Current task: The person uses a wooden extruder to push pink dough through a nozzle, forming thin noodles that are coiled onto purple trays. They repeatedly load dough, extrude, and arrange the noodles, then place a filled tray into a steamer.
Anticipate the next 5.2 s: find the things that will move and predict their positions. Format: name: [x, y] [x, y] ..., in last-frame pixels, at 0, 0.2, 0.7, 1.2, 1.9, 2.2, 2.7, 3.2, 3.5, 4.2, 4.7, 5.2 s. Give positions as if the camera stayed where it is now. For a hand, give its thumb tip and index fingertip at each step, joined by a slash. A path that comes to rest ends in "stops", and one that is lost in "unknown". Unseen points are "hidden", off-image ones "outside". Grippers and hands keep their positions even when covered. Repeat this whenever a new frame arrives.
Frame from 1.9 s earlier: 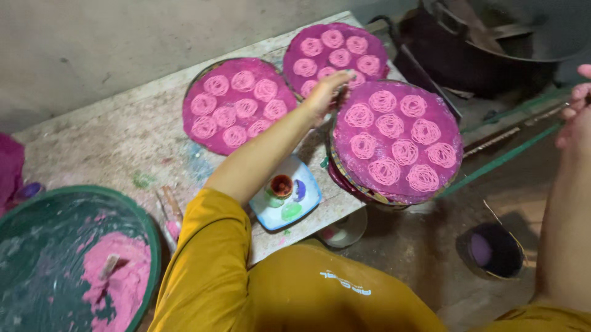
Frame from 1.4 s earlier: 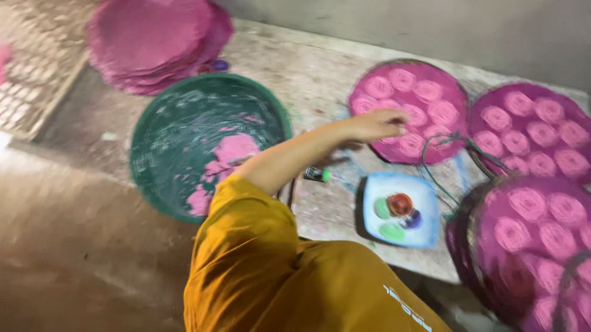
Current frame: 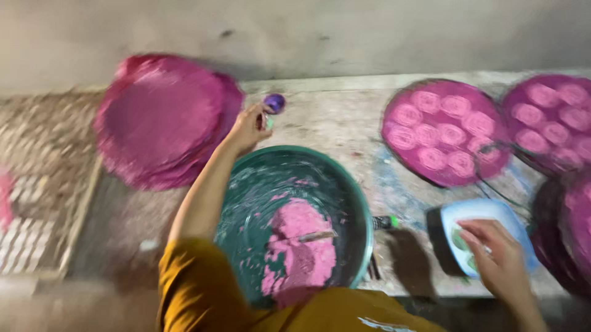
round purple tray of noodle coils: [443, 132] [443, 132] [443, 132] [443, 132] [443, 132] [443, 132] [443, 132] [450, 130] [460, 124] [461, 83] outside outside
small purple cup: [274, 103] [429, 184] outside outside outside outside outside outside outside outside outside hidden
small dark red cup: [261, 121] [386, 191] [542, 238] outside outside outside outside outside outside outside outside hidden
small green cup: [269, 123] [347, 154] outside outside outside outside outside stops
left hand: [273, 132]/[272, 110] [386, 204]/[410, 189] [566, 269]/[569, 233] outside outside outside [543, 160]/[535, 146] [419, 149]/[415, 147] [429, 138]/[429, 135] [393, 147]/[392, 139] [574, 195]/[569, 159] [577, 214]/[588, 194]
right hand: [465, 235]/[462, 225] [454, 225]/[452, 202] outside outside outside outside outside outside outside outside outside outside

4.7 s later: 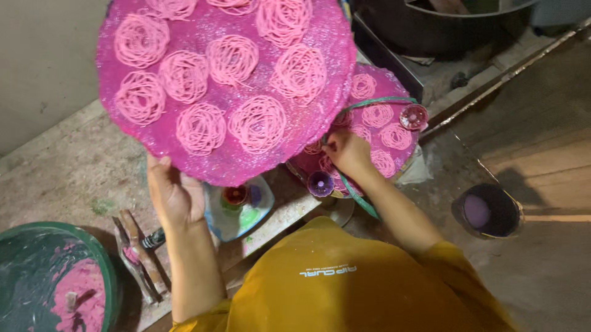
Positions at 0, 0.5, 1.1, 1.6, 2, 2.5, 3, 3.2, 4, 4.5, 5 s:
round purple tray of noodle coils: [226, 74] [322, 92] [349, 122] stops
green rope loop: [346, 180] [467, 115] hidden hidden hidden hidden hidden hidden hidden hidden hidden
small orange cup: [235, 195] [235, 195] [235, 195] [246, 188] [256, 188] [290, 189] [329, 176] [328, 181] [382, 137] [423, 103] [423, 103]
small yellow cup: hidden hidden hidden hidden hidden hidden [304, 178] [294, 127] [318, 58] stops
small dark violet cup: hidden hidden hidden hidden [260, 189] [284, 182] [312, 174] [317, 183] [325, 169] stops
left hand: [167, 161]/[157, 130] [248, 148]/[250, 127] [288, 148]/[285, 132] [252, 182]/[240, 162] [260, 203]/[245, 174] [288, 209]/[274, 152] [312, 198]/[316, 147] [299, 145]/[288, 108] [285, 63]/[269, 43] [244, 80]/[251, 87] [241, 66]/[240, 77]
right hand: [323, 149]/[331, 146] [476, 144]/[480, 135] [414, 163]/[410, 143] [460, 159]/[469, 143] [275, 201]/[267, 191] [294, 179]/[290, 172] [333, 163]/[337, 159] [331, 169]/[332, 163] [395, 127]/[393, 121] [462, 135]/[472, 127] [527, 198]/[534, 196]

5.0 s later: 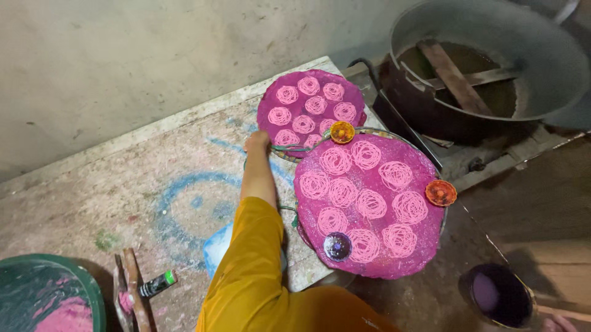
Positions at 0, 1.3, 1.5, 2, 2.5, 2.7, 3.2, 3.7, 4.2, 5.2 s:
stack of purple noodle trays: hidden hidden hidden [368, 256] [368, 256] [368, 256] [368, 256] [368, 256] [392, 278] [486, 139]
round purple tray of noodle coils: [310, 109] [263, 94] [222, 91] [322, 157] [372, 189] [375, 194] [376, 196] [376, 196] [378, 196] [446, 51]
green rope loop: [286, 148] [286, 148] [286, 148] [286, 148] [286, 148] [286, 148] [286, 148] [255, 159] [280, 136] [351, 39]
green rope loop: hidden hidden hidden hidden [386, 267] [386, 267] [386, 267] [422, 249] [469, 234] hidden
left hand: [266, 125]/[262, 134] [221, 123]/[214, 113] [179, 136]/[172, 129] [224, 195]/[228, 193] [296, 190]/[291, 183] [304, 192]/[296, 183] [277, 195]/[283, 195] [255, 157]/[261, 161] [281, 130]/[284, 134] unknown
right hand: [542, 300]/[548, 298] [428, 254]/[425, 245] [462, 257]/[464, 249] [440, 238]/[427, 205] [428, 230]/[438, 212] [429, 227]/[439, 209] [394, 266]/[370, 278] [476, 233]/[471, 219] [539, 173]/[518, 175] unknown

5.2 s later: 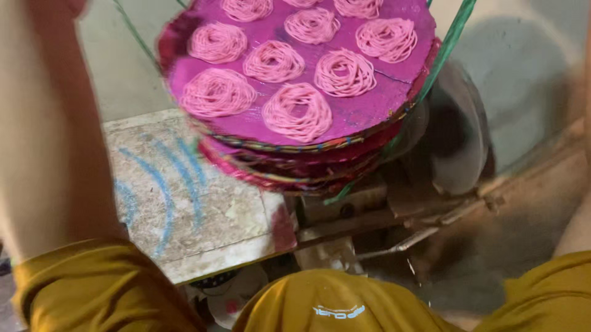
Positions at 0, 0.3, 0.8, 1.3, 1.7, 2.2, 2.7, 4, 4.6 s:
stack of purple noodle trays: [302, 179] [338, 147] [349, 146] [360, 143] [360, 143] [360, 143] hidden hidden hidden
round purple tray of noodle coils: [301, 97] [328, 65] [331, 94] [334, 94] [334, 94] [334, 94] hidden hidden hidden
green rope loop: [206, 72] [230, 42] [260, 52] [228, 71] [228, 71] [228, 71] [228, 71] [228, 71] hidden
green rope loop: hidden hidden [414, 53] [407, 163] [407, 163] [407, 163] [407, 163] [407, 163] hidden
large metal steamer lid: [457, 129] [457, 129] [457, 129] [457, 129] [430, 123] [432, 92] [362, 83] [340, 100] hidden

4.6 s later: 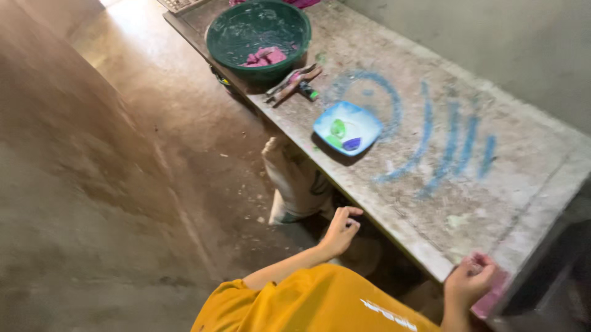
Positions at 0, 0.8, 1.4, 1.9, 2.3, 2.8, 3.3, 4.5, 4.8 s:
stack of pink mesh mats: outside outside outside [287, 3] [288, 6] outside hidden [360, 54] [357, 49]
left hand: [358, 226]/[359, 214] [285, 157]/[285, 149] [207, 56]/[207, 52] [246, 5]/[249, 10] outside/[257, 6] outside unknown
right hand: [471, 257]/[477, 255] [477, 224]/[483, 220] [364, 115]/[375, 108] [305, 100]/[326, 89] [301, 99]/[313, 87] [291, 89]/[307, 79] [361, 142]/[380, 140] [379, 188]/[393, 184] [379, 184]/[396, 181]

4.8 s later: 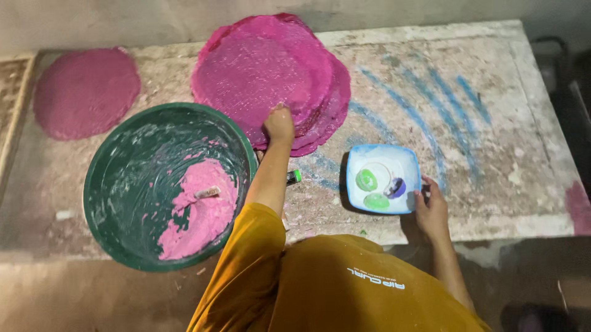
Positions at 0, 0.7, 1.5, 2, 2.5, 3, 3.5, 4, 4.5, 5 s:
single pink mesh mat: [257, 81] [372, 100] [350, 79] [299, 53] [292, 53] [272, 59] [272, 59] hidden hidden hidden
green basin of pink dough: [170, 186] [170, 186] [170, 186] [178, 181] [180, 180] [180, 159] stops
left hand: [287, 107]/[285, 105] [380, 154]/[383, 135] [200, 248]/[189, 240] [151, 237]/[119, 231] [152, 239]/[124, 231] [145, 229]/[111, 239] [228, 232]/[189, 233] outside [144, 307]/[137, 301] [80, 280]/[75, 274]
right hand: [417, 191]/[426, 176] [429, 202]/[434, 185] [349, 83]/[357, 61] [307, 79]/[320, 77] [288, 59]/[292, 57] [306, 71]/[316, 66] [284, 134]/[290, 105] [205, 196]/[222, 171] [103, 222]/[108, 200] [113, 221]/[104, 215]

